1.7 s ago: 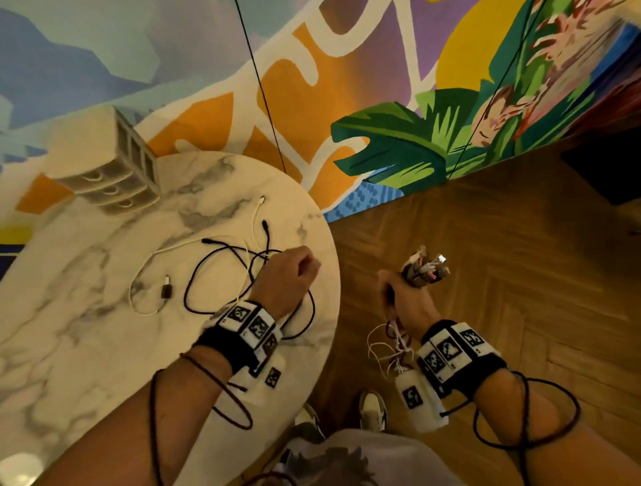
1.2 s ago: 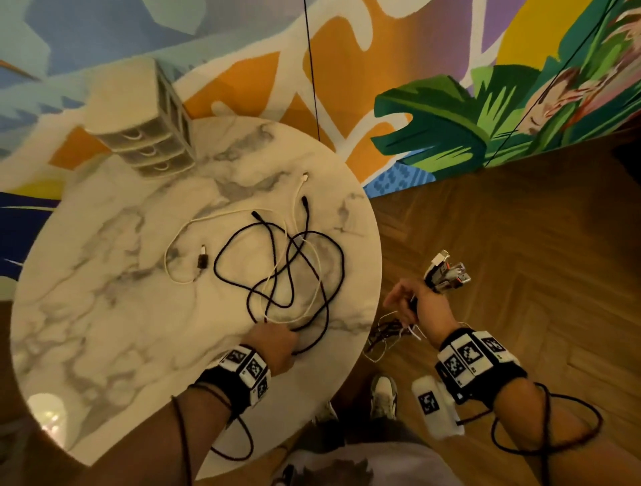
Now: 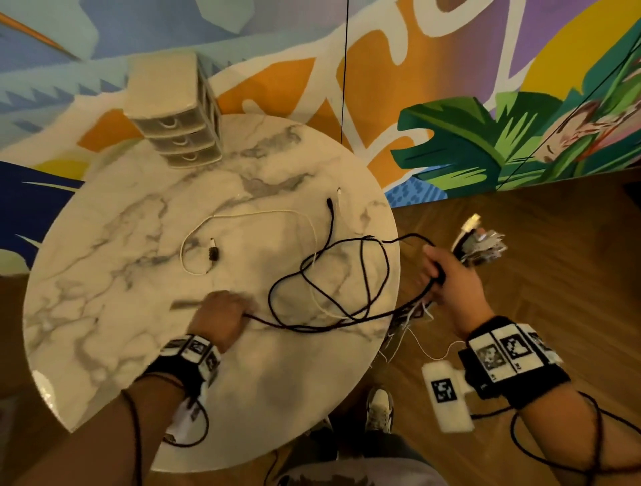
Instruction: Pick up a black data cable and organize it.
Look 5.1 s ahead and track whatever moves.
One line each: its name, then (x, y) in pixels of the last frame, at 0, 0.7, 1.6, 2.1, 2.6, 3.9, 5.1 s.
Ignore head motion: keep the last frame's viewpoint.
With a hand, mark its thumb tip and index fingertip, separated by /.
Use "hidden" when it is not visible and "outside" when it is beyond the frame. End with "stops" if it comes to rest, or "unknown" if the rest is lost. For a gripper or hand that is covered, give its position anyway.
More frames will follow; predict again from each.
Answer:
bundle of assorted cables: (446, 273) (364, 288) (404, 276) (418, 280) (467, 278) (548, 284) (465, 257)
black data cable: (335, 286) (323, 286) (343, 310) (366, 322) (357, 298) (298, 287) (352, 218)
left hand: (253, 314)/(254, 309) (232, 239)/(240, 234) (335, 256)/(343, 247) (381, 255)/(381, 256) (309, 272)/(317, 269) (354, 300)/(358, 291) (299, 237)/(297, 250)
right hand: (425, 247)/(436, 271) (347, 293)/(348, 314) (369, 262)/(380, 286) (372, 268)/(369, 294) (426, 241)/(418, 287) (516, 241)/(531, 295) (449, 221)/(425, 237)

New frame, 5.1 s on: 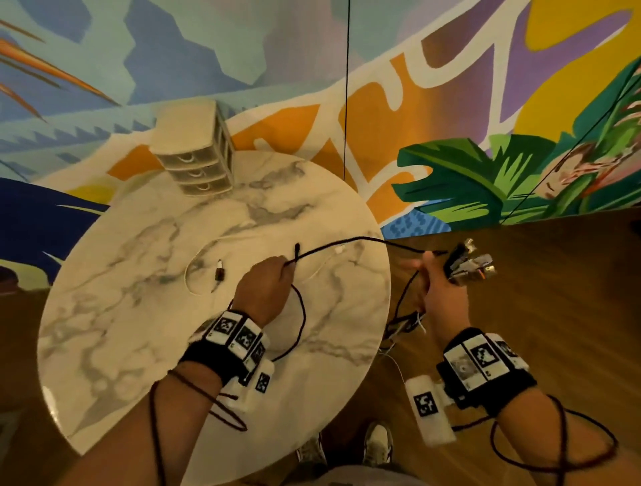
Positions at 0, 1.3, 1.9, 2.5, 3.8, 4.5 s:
bundle of assorted cables: (441, 286) (363, 289) (418, 266) (450, 255) (387, 253) (423, 251)
black data cable: (335, 246) (327, 289) (297, 287) (310, 272) (292, 259) (297, 259)
left hand: (290, 261)/(289, 274) (335, 294)/(322, 299) (224, 307)/(217, 305) (260, 287)/(256, 295) (258, 260)/(262, 266) (191, 260)/(197, 260)
right hand: (426, 252)/(405, 266) (336, 279)/(332, 305) (401, 231)/(387, 252) (447, 217)/(423, 231) (362, 229)/(366, 253) (414, 211)/(411, 238)

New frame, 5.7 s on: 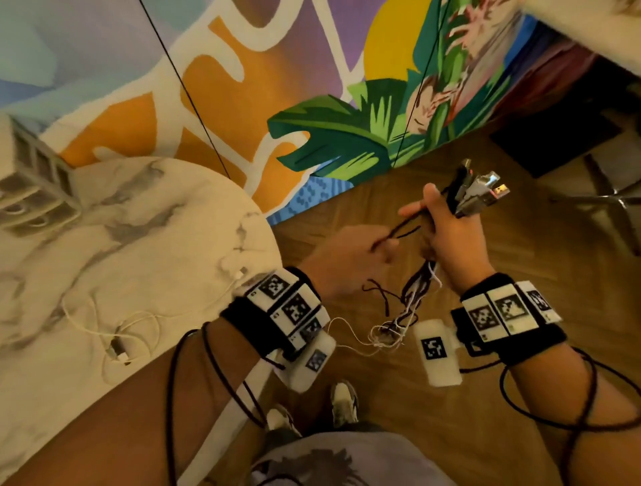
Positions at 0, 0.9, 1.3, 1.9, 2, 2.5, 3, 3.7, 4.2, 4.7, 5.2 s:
bundle of assorted cables: (441, 230) (489, 190) (401, 176) (326, 175) (325, 179) (393, 210) (397, 175) (366, 112) (355, 109) (344, 148) (306, 169)
left hand: (398, 240)/(388, 259) (480, 229)/(481, 221) (438, 151)/(423, 178) (347, 97)/(320, 120) (347, 99)/(314, 121) (387, 193)/(361, 218) (408, 155)/(383, 171) (377, 70)/(351, 94) (367, 56)/(350, 79) (350, 138)/(340, 149) (281, 102)/(286, 115)
right hand: (426, 187)/(407, 216) (472, 131)/(483, 179) (383, 206)/(370, 201) (381, 283)/(388, 294) (387, 288)/(394, 298) (381, 223)/(405, 231) (367, 185)/(382, 206) (382, 272)/(388, 287) (383, 279)/(397, 291) (338, 213)/(347, 170) (387, 226)/(392, 242)

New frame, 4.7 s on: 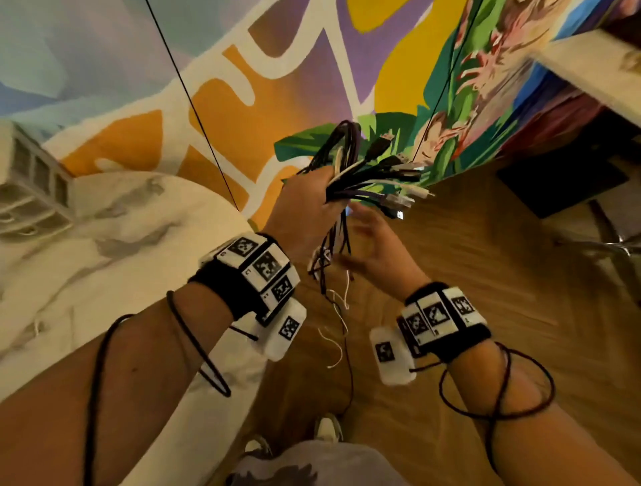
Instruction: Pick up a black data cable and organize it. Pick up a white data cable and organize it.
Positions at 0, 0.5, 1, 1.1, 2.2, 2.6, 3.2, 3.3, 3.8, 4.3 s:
bundle of assorted cables: (343, 195) (303, 208) (326, 206) (326, 207) (280, 262) (237, 263) (230, 304) (229, 306) (232, 298) (256, 308)
white data cable: (38, 331) (38, 331) (38, 331) (38, 331) (38, 331) (38, 331) (38, 331) (38, 331) (38, 331) (82, 362)
left hand: (350, 187)/(338, 195) (281, 144)/(285, 157) (349, 182)/(342, 206) (347, 189)/(334, 216) (312, 249)/(310, 235) (276, 245)/(275, 244) (247, 320)/(247, 278) (246, 320)/(243, 279) (237, 312)/(242, 295) (100, 409)/(104, 383)
right hand: (332, 258)/(346, 213) (384, 269)/(388, 289) (310, 305)/(313, 255) (288, 289)/(290, 283) (256, 184)/(235, 200) (258, 252)/(240, 200) (183, 309)/(179, 290) (186, 302)/(183, 297) (184, 302)/(174, 316) (239, 283)/(251, 312)

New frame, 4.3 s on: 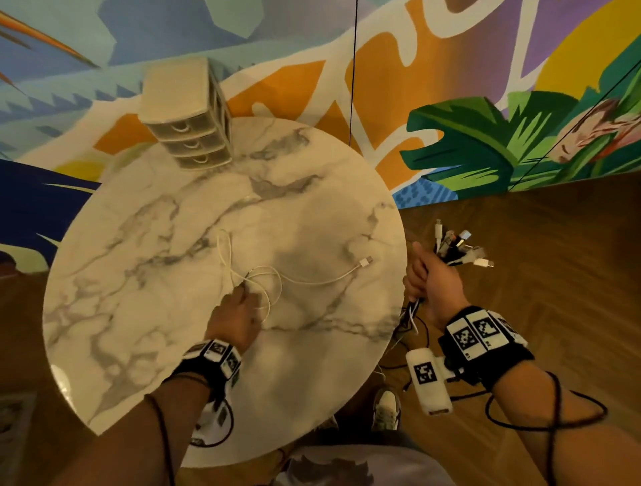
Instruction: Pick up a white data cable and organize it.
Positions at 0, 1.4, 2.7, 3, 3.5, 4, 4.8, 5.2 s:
bundle of assorted cables: (433, 273) (409, 312) (483, 298) (435, 295) (456, 295) (491, 288) (549, 296) (609, 308)
white data cable: (266, 281) (300, 307) (350, 275) (366, 304) (362, 283) (386, 308) (429, 249) (535, 249)
left hand: (256, 323)/(257, 302) (396, 273)/(400, 277) (289, 258)/(280, 262) (368, 266)/(351, 273) (315, 245)/(329, 241) (330, 298)/(309, 308) (362, 209)/(379, 223) (470, 196)/(479, 211)
right hand: (415, 245)/(430, 275) (383, 299)/(375, 314) (475, 254)/(478, 300) (395, 263)/(379, 281) (428, 262)/(408, 286) (475, 247)/(464, 256) (550, 245)/(554, 245) (622, 253)/(633, 250)

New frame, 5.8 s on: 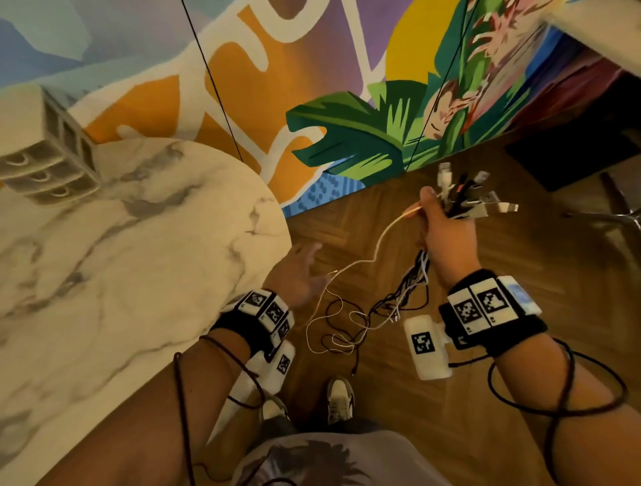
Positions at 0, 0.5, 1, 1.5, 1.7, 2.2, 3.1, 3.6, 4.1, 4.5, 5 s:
bundle of assorted cables: (439, 235) (445, 233) (434, 221) (385, 187) (344, 180) (328, 193) (360, 137) (350, 119) (356, 121) (352, 164) (296, 166)
white data cable: (351, 271) (353, 273) (373, 290) hidden hidden hidden hidden hidden hidden hidden hidden
left hand: (330, 276)/(321, 243) (334, 272)/(329, 291) (359, 270)/(354, 242) (410, 165)/(396, 187) (385, 129)/(353, 146) (341, 135)/(316, 164) (368, 80)/(357, 109) (356, 9)/(349, 48) (376, 52)/(370, 79) (369, 148)/(360, 150) (282, 95)/(277, 123)
right hand: (424, 189)/(417, 198) (440, 181)/(436, 209) (421, 168)/(428, 200) (367, 205)/(357, 203) (343, 260)/(363, 272) (355, 267)/(367, 277) (362, 298)/(372, 303) (380, 297)/(395, 311) (380, 292)/(400, 289) (332, 197)/(328, 176) (376, 223)/(383, 239)

